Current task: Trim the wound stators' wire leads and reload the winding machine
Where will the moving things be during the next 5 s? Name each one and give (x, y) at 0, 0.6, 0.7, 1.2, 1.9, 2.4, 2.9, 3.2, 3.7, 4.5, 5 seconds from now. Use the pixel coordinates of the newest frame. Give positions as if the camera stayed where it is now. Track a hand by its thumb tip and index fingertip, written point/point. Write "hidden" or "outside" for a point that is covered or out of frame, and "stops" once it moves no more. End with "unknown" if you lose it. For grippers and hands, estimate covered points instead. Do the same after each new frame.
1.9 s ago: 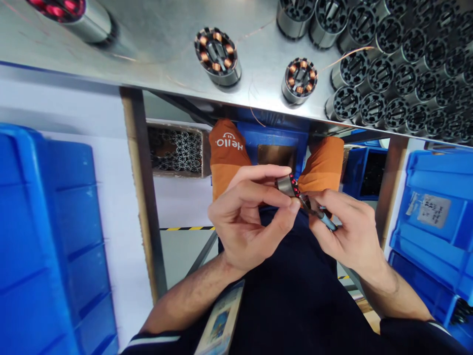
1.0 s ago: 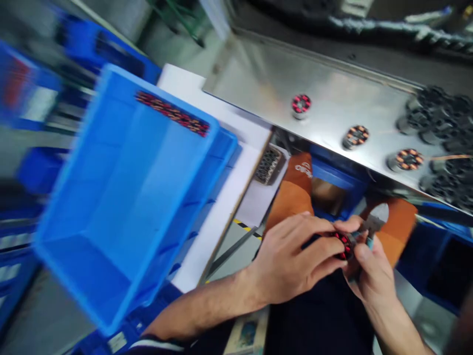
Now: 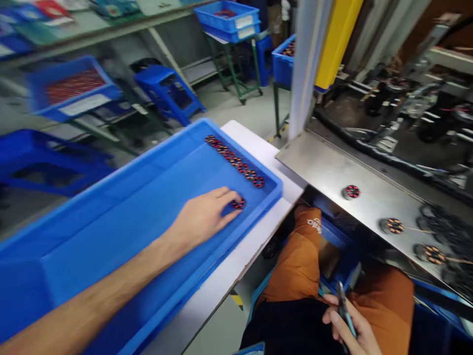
red-wound stator: (239, 204) (262, 209) (262, 209) hidden hidden hidden hidden hidden hidden hidden hidden
copper-wound stator: (392, 226) (392, 227) (382, 223) (424, 315) (401, 316) (395, 325) (414, 335) (424, 343) (422, 353) (404, 302) (411, 313)
blue-handled wire cutters: (344, 308) (365, 322) (380, 331) outside outside (414, 321) outside outside outside outside outside
left hand: (242, 207)/(240, 206) (393, 232)/(388, 228) (386, 229)/(381, 224) (423, 318)/(441, 329) (408, 321)/(413, 326) (405, 333)/(404, 327) (407, 352)/(398, 293) outside/(429, 334) outside (411, 314)/(402, 304) (418, 329)/(414, 324)
right hand: (333, 311)/(324, 297) (355, 323)/(338, 304) (369, 330)/(352, 309) outside/(408, 319) outside/(397, 311) (404, 338)/(380, 318) (401, 349)/(424, 352) outside/(434, 342) outside (414, 349)/(412, 331) (408, 354)/(395, 334)

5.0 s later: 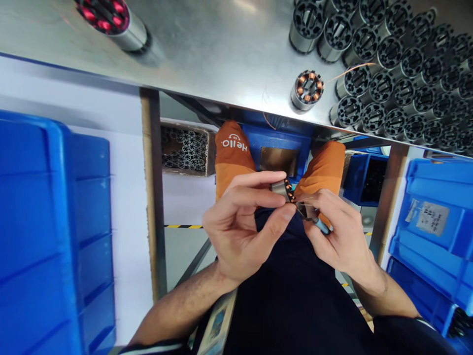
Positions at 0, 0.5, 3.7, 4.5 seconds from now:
copper-wound stator: (307, 91) (307, 91) (307, 91) (307, 118)
blue-handled wire cutters: (316, 217) (318, 221) (277, 219) (324, 221)
left hand: (293, 204)/(285, 203) (297, 212)/(290, 213) unknown
right hand: (308, 217)/(293, 210) (311, 220)/(296, 214) (281, 228)/(263, 217) (314, 221)/(303, 200)

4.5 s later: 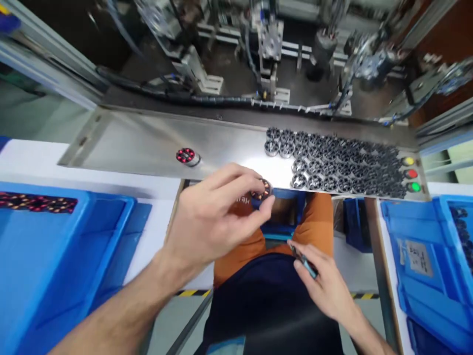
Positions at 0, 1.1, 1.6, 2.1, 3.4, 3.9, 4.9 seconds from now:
copper-wound stator: (262, 190) (239, 244) (255, 250) (276, 235) (272, 240) (249, 225) outside
blue-handled wire cutters: (305, 261) (278, 252) (274, 230) (307, 229) (309, 239) (284, 252) (293, 235)
left hand: (267, 193)/(266, 195) (253, 242)/(245, 250) (265, 253)/(263, 247) unknown
right hand: (295, 262)/(286, 243) (275, 257)/(252, 238) (258, 257)/(256, 245) (267, 257)/(283, 238) (272, 245)/(280, 250) (281, 255)/(271, 251) (286, 244)/(285, 232)

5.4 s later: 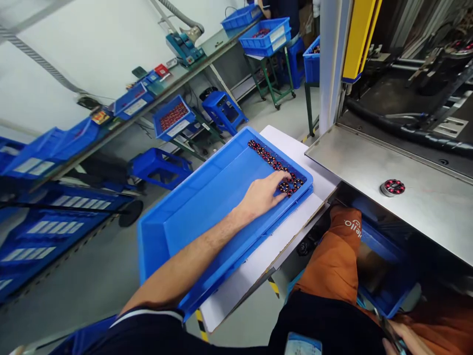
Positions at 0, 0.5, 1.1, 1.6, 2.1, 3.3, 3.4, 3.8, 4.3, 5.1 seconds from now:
red-wound stator: (392, 188) (392, 188) (403, 194) outside (471, 341) outside outside outside outside outside
blue-handled wire cutters: (410, 344) (380, 336) outside outside outside outside outside outside outside outside
left hand: (285, 193)/(290, 180) (306, 187)/(306, 166) (407, 204)/(401, 202) outside outside unknown

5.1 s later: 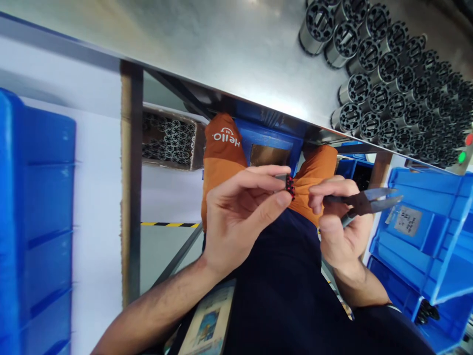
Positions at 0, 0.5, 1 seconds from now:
blue-handled wire cutters: (361, 204) (303, 208) (307, 216)
left hand: (292, 198)/(286, 191) (290, 200)/(285, 200) (292, 205)/(285, 206)
right hand: (310, 214)/(306, 199) (300, 216)/(289, 210) (298, 215)/(297, 222)

